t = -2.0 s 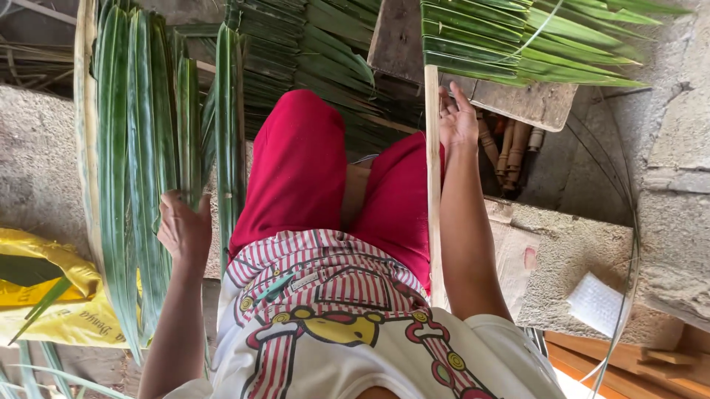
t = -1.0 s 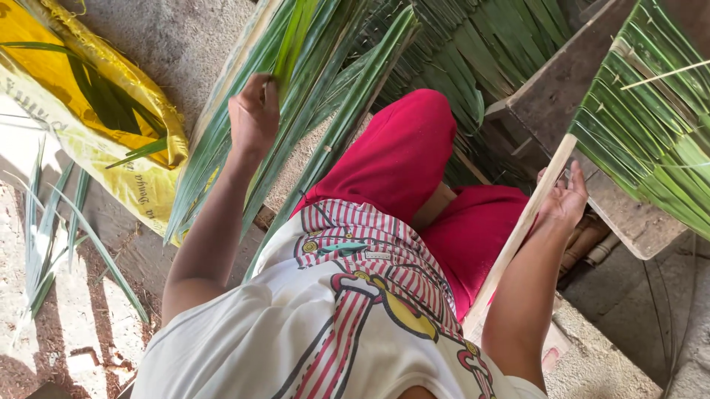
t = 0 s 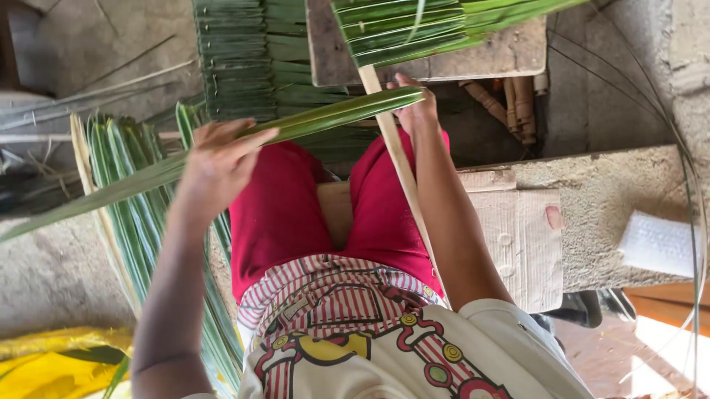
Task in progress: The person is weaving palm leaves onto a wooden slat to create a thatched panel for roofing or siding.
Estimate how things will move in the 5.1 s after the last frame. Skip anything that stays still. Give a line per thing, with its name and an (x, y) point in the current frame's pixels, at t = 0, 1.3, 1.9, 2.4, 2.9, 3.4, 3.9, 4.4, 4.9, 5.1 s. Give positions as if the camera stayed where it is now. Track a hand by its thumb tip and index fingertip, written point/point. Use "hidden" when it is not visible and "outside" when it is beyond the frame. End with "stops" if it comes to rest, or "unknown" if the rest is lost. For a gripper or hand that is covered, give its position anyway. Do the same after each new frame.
wooden slat with woven palm leaf panel: (399, 33) (398, 35) (395, 30) (393, 24) (389, 18) (391, 22) (392, 26) stops
long green palm leaf: (238, 142) (308, 106) (401, 70) (429, 70) (423, 64) (425, 59) (421, 56) (429, 49) stops
left hand: (253, 145)/(274, 126) (348, 93)/(343, 92) (362, 74)/(356, 86) (367, 72)/(357, 80) (361, 78)/(353, 60) (357, 73)/(353, 61) (355, 72)/(356, 69) (354, 73)/(357, 71) (353, 58)/(351, 80) (341, 51)/(334, 60)
right hand: (403, 77)/(399, 74) (393, 69)/(399, 84) (391, 68)/(393, 81) (408, 55)/(407, 78) (408, 59)/(411, 71) (409, 53)/(405, 60) (409, 53)/(410, 64) (404, 48)/(413, 54) (384, 53)/(378, 66) (373, 60)/(369, 72)

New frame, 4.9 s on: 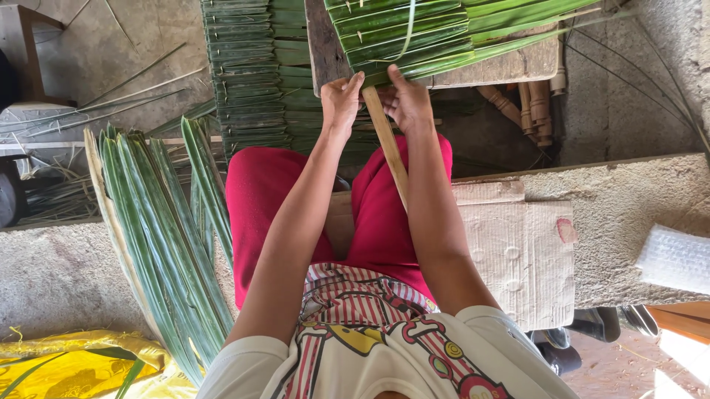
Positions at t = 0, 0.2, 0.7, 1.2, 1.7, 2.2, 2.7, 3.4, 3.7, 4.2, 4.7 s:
wooden slat with woven palm leaf panel: (397, 39) (395, 40) (398, 42) (397, 43) (396, 42) (395, 42) (396, 35) (394, 32) (394, 25) (397, 6) (389, 6)
long green palm leaf: (442, 64) (440, 63) (442, 67) (440, 64) (440, 64) (440, 64) (443, 60) (440, 65) (445, 72) (445, 54) (438, 49)
thin pale stitching strip: (410, 24) (410, 24) (406, 16) (404, 16) (397, 29) (406, 31) (406, 63) outside stops
left hand: (362, 74)/(359, 95) (349, 66)/(342, 75) (354, 4)/outside (356, 39)/(352, 39) (362, 58)/(359, 63) (362, 58)/(358, 63) (365, 67)/(364, 71) (333, 106)/(322, 89) (217, 195)/(215, 189) (178, 274)/(173, 274) (188, 269)/(179, 272)
right hand: (393, 68)/(387, 80) (381, 74)/(378, 85) (379, 79)/(376, 85) (381, 76)/(377, 80) (381, 78)/(382, 78) (382, 78)/(383, 77) (384, 77)/(385, 82) (390, 68)/(388, 74) (395, 66)/(393, 75) (422, 82)/(415, 80) (421, 65)/(413, 72)

